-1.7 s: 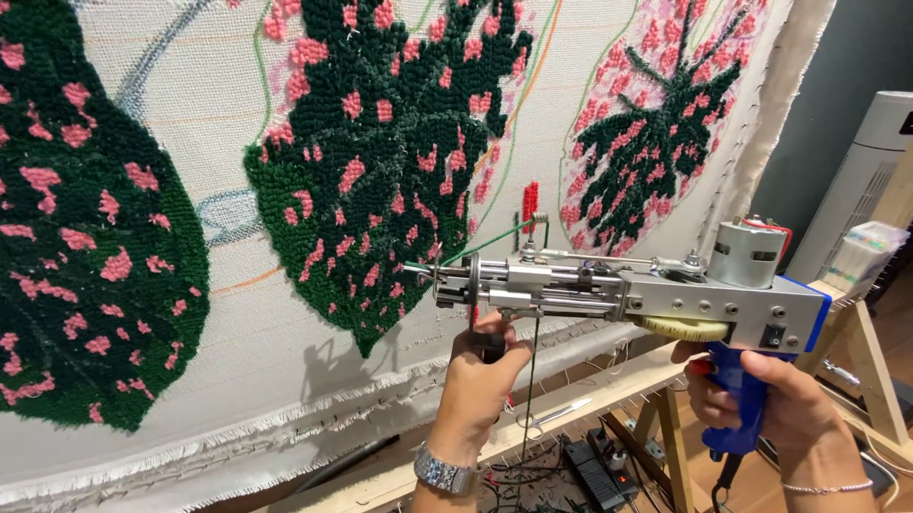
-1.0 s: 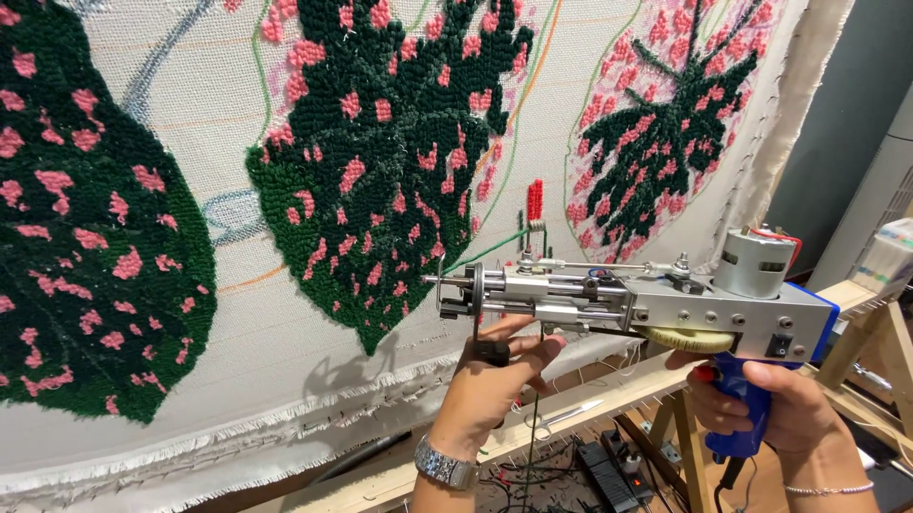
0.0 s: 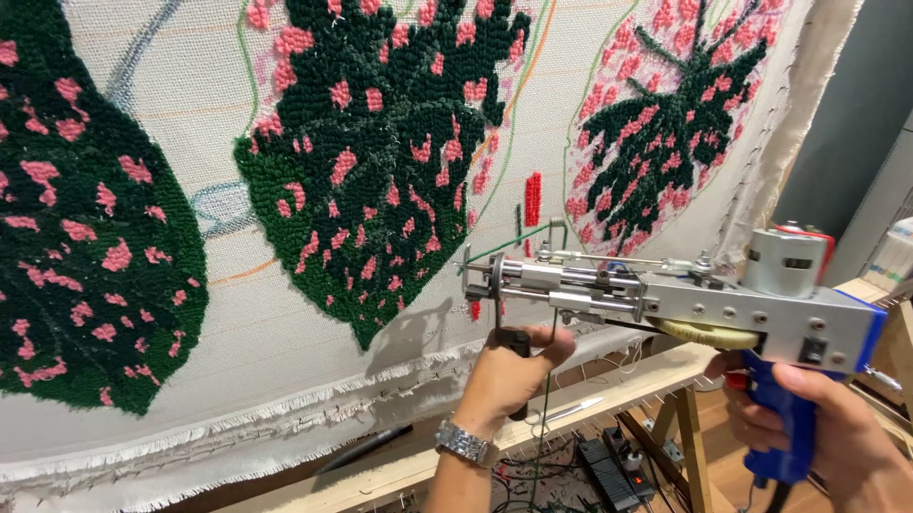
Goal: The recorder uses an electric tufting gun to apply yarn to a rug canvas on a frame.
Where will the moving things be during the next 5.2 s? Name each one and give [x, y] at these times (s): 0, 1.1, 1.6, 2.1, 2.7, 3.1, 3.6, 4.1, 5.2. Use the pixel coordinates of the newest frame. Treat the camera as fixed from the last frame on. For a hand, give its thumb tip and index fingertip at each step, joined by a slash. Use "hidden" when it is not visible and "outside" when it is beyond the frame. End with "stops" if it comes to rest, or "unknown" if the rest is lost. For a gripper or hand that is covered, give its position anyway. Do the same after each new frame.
silver and blue tufting gun: [696, 306] [694, 297] [701, 299] [684, 293] [653, 294] [644, 298] [657, 290] [648, 294] [649, 271]
green yarn strand: [548, 378] [559, 366] [561, 366] [553, 360] [545, 348] [539, 347] [535, 346] [548, 337] [541, 318]
left hand: [573, 343]/[568, 337] [561, 305]/[551, 296] [563, 309]/[551, 296] [547, 303]/[539, 294] [507, 301]/[510, 323] [504, 299]/[501, 327] [507, 291]/[497, 322] [501, 287]/[492, 321] [496, 270]/[488, 302]
right hand: [785, 370]/[716, 378] [768, 374]/[755, 375] [777, 378]/[747, 374] [756, 372]/[738, 371] [701, 373]/[693, 374] [684, 396]/[674, 375] [694, 386]/[685, 379] [681, 390]/[678, 378] [682, 368]/[666, 358]

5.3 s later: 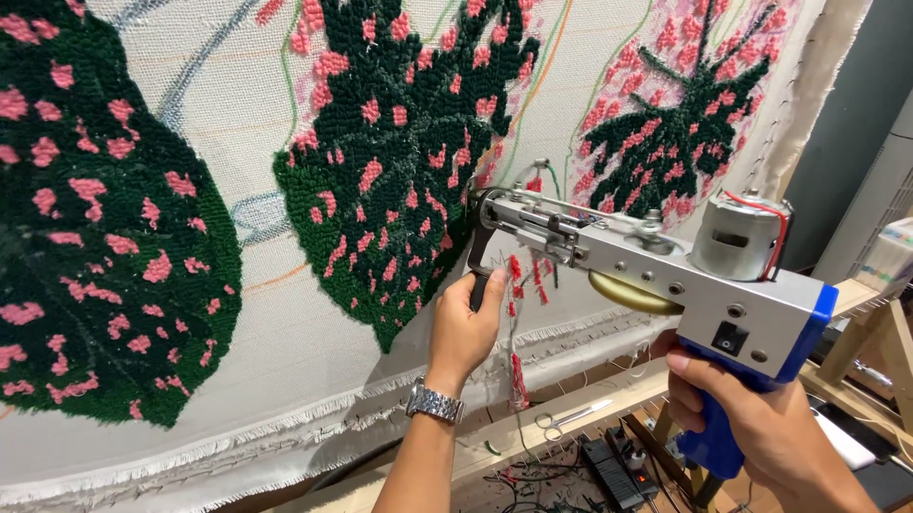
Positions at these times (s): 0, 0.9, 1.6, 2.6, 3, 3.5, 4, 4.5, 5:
silver and blue tufting gun: [645, 271] [654, 261] [647, 261] [743, 275] [764, 260] [764, 270] [756, 267] [716, 274] [704, 278]
green yarn strand: [549, 313] [543, 317] [549, 316] [589, 336] [600, 338] [598, 342] [591, 340] [578, 353] [572, 352]
left hand: [502, 272]/[496, 302] [504, 263]/[499, 287] [501, 261]/[495, 289] [588, 309]/[607, 293] [608, 312]/[618, 314] [598, 314]/[618, 310] [593, 308]/[615, 308] [581, 335]/[597, 336] [583, 328]/[592, 331]
right hand: [676, 362]/[661, 352] [681, 349]/[667, 334] [673, 351]/[664, 341] [810, 382]/[763, 360] [850, 383]/[795, 354] [837, 375]/[785, 366] [827, 368]/[759, 344] [801, 372]/[752, 354] [788, 373]/[746, 359]

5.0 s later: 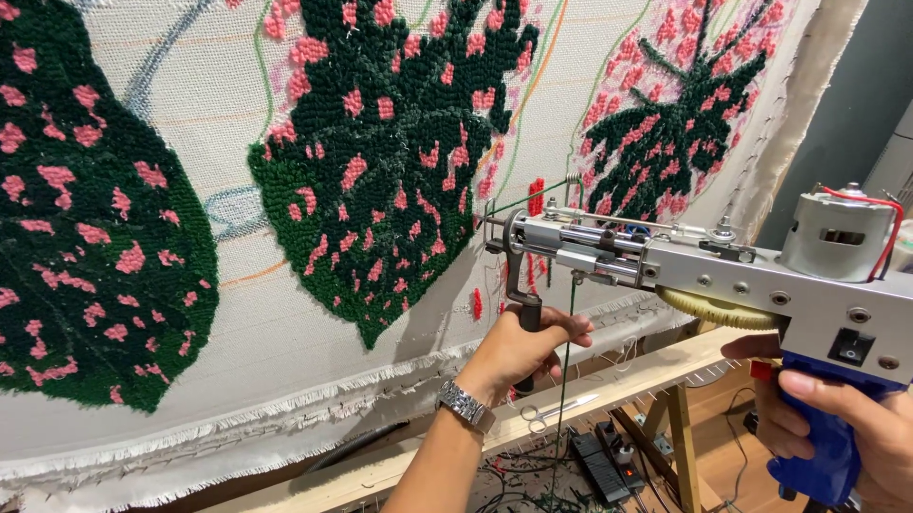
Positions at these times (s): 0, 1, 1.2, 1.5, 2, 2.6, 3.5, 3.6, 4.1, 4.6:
silver and blue tufting gun: [705, 276] [661, 274] [651, 273] [656, 275] [663, 260] [671, 236] [729, 250] [732, 250] [750, 259] [717, 276]
green yarn strand: [568, 349] [533, 339] [527, 339] [533, 340] [564, 335] [552, 314] [585, 321] [579, 322] [604, 331] [591, 350]
left hand: [579, 325]/[588, 328] [548, 286]/[546, 295] [544, 279]/[544, 286] [542, 284]/[548, 279] [532, 278]/[547, 259] [538, 253]/[548, 244] [581, 278]/[599, 265] [583, 282]/[601, 276] [597, 307]/[614, 295] [593, 324]/[604, 323]
right hand: [785, 374]/[743, 358] [704, 368]/[695, 361] [691, 367]/[683, 362] [694, 370]/[677, 360] [694, 352]/[691, 348] [703, 335]/[690, 327] [795, 359]/[752, 343] [796, 361]/[749, 342] [820, 373]/[771, 355] [796, 379]/[758, 357]

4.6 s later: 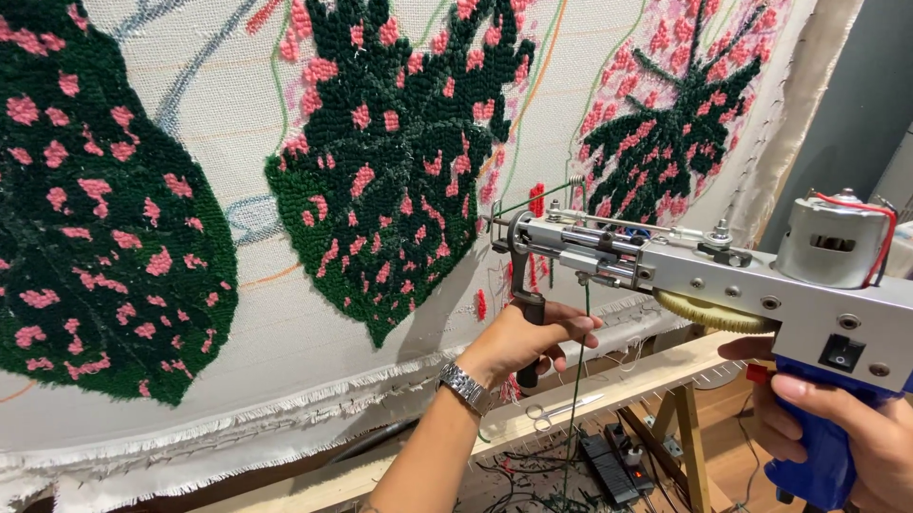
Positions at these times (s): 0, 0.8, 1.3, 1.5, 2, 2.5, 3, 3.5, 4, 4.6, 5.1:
silver and blue tufting gun: [702, 278] [665, 268] [643, 270] [640, 272] [651, 251] [659, 230] [680, 236] [737, 267] [754, 284] [751, 274] [736, 282]
green yarn strand: [582, 349] [553, 341] [543, 335] [551, 330] [557, 310] [584, 280] [620, 278] [656, 311] [620, 332] [618, 342] [605, 349]
left hand: [583, 324]/[595, 323] [562, 295]/[565, 303] [549, 285]/[553, 280] [545, 284]/[551, 275] [546, 267]/[553, 258] [541, 252]/[550, 241] [542, 263]/[562, 233] [595, 288]/[623, 268] [617, 295]/[641, 298] [613, 308]/[635, 309] [597, 325]/[622, 309]
right hand: [779, 377]/[746, 357] [714, 360]/[704, 357] [683, 361]/[668, 350] [679, 358]/[666, 348] [691, 343]/[677, 332] [692, 323]/[678, 315] [728, 333]/[699, 305] [807, 376]/[761, 338] [824, 387]/[798, 376] [823, 374]/[767, 351] [827, 382]/[768, 355]

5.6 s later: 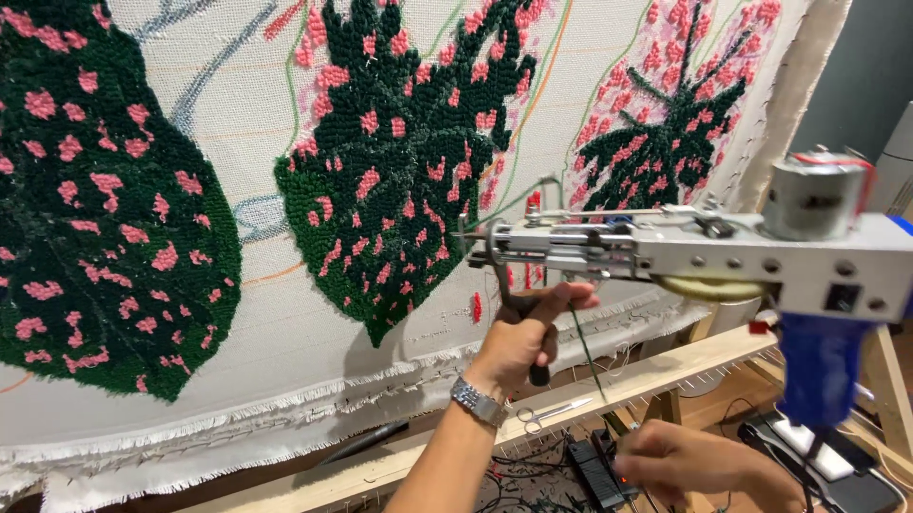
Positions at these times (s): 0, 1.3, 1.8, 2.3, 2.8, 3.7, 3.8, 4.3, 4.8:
silver and blue tufting gun: [713, 256] [621, 293] [608, 267] [661, 286] [708, 284] [685, 283] [681, 283] [649, 278] [638, 272]
green yarn strand: [588, 356] hidden [499, 375] [527, 362] [564, 349] [562, 350] [562, 351] [542, 341] [540, 331]
left hand: [562, 290]/[585, 293] [494, 309]/[517, 317] [483, 297]/[507, 302] [527, 310]/[547, 308] [571, 300]/[584, 309] [575, 293]/[578, 315] [573, 293]/[576, 314] [548, 274]/[556, 288] [540, 265]/[549, 279]

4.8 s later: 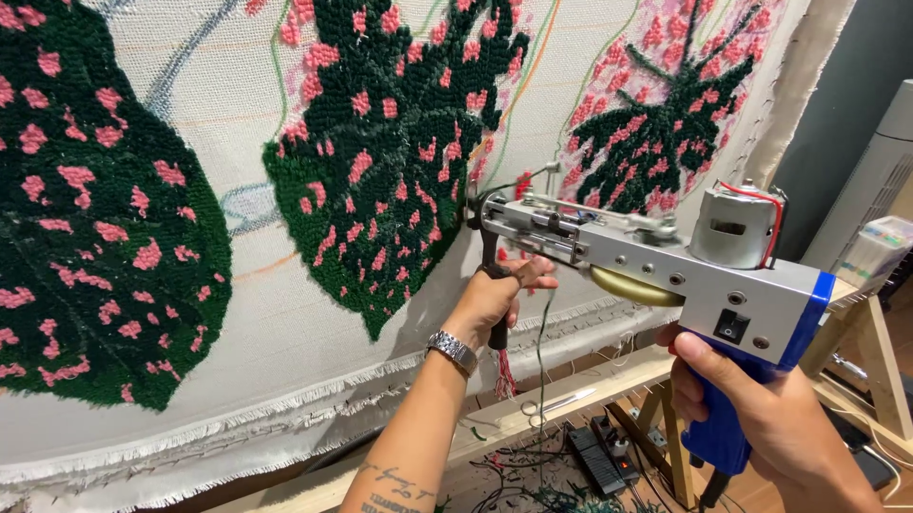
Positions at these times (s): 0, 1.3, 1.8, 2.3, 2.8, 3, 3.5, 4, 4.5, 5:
silver and blue tufting gun: [645, 264] [655, 228] [661, 212] [706, 224] [741, 229] [731, 240] [702, 274] [693, 287] [678, 282] [631, 275]
green yarn strand: [542, 328] [533, 296] [536, 257] [580, 299] [580, 307] [581, 313] [576, 340] [572, 354] [562, 352] [532, 342]
left hand: [541, 258]/[550, 272] [544, 229]/[549, 241] [542, 212]/[549, 225] [558, 256]/[586, 230] [587, 265]/[603, 270] [582, 269]/[607, 267] [572, 309]/[598, 307] [581, 314]/[596, 318] [569, 307]/[585, 311] [542, 274]/[552, 284]
right hand: [683, 340]/[676, 346] [691, 308]/[673, 318] [698, 294]/[674, 301] [768, 312]/[726, 309] [813, 319]/[742, 307] [805, 327]/[738, 313] [776, 353]/[740, 350] [760, 363]/[743, 370] [737, 358]/[717, 358] [668, 349]/[663, 353]

